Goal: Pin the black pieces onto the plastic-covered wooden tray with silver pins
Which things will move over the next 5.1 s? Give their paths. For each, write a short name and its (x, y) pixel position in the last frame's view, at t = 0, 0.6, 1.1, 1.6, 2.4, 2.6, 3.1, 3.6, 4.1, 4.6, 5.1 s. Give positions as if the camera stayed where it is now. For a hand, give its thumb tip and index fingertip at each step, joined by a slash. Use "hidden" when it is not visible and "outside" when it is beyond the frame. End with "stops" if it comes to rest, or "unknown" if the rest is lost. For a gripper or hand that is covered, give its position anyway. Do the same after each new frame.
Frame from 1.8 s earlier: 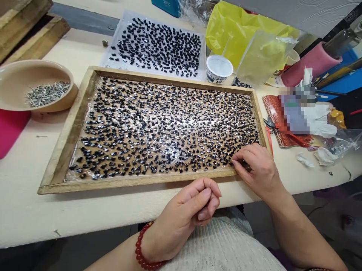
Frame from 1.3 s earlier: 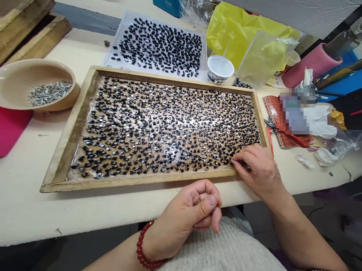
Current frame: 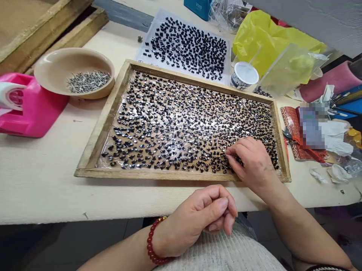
bunch of silver pins: hidden hidden (215, 210) (220, 206) hidden hidden hidden hidden hidden (220, 202) (219, 202)
left hand: (232, 197)/(234, 214) (236, 200)/(229, 208) (248, 219)/(229, 222) (255, 214)/(233, 218) (237, 193)/(239, 196) (235, 193)/(233, 206) (234, 195)/(238, 201) (237, 202)/(230, 220) (237, 202)/(236, 224) (237, 205)/(243, 214) (236, 205)/(242, 211)
right hand: (228, 152)/(228, 157) (228, 154)/(228, 158) (238, 206)/(230, 206) (241, 207)/(240, 212) (258, 165)/(258, 169) (259, 166)/(257, 170) (253, 162)/(251, 168) (251, 162)/(249, 167) stops

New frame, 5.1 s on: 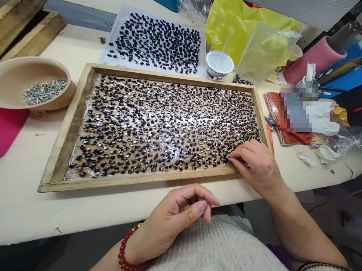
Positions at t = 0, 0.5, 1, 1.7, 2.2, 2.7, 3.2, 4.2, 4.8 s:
bunch of silver pins: (193, 201) (187, 196) (185, 194) (186, 191) (187, 193) (184, 195) (186, 196) hidden (191, 194)
left hand: (210, 202)/(218, 207) (202, 195)/(204, 204) (200, 190)/(202, 202) (201, 188)/(203, 202) (201, 191)/(205, 197) (199, 193)/(202, 203) (201, 195)/(199, 205) (198, 192)/(193, 211) (204, 197)/(197, 209)
right hand: (231, 156)/(231, 159) (288, 127)/(308, 112) (289, 126)/(311, 114) (317, 122)/(322, 109) (319, 122)/(321, 110) (314, 123)/(315, 113) (314, 120)/(315, 109) (305, 112)/(305, 98) (314, 123)/(309, 113)

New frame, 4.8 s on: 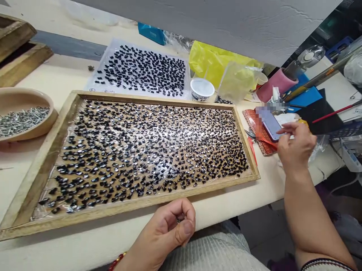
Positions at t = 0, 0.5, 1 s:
right hand: (285, 136)/(279, 128) (196, 240)/(191, 227) (197, 244)/(191, 236)

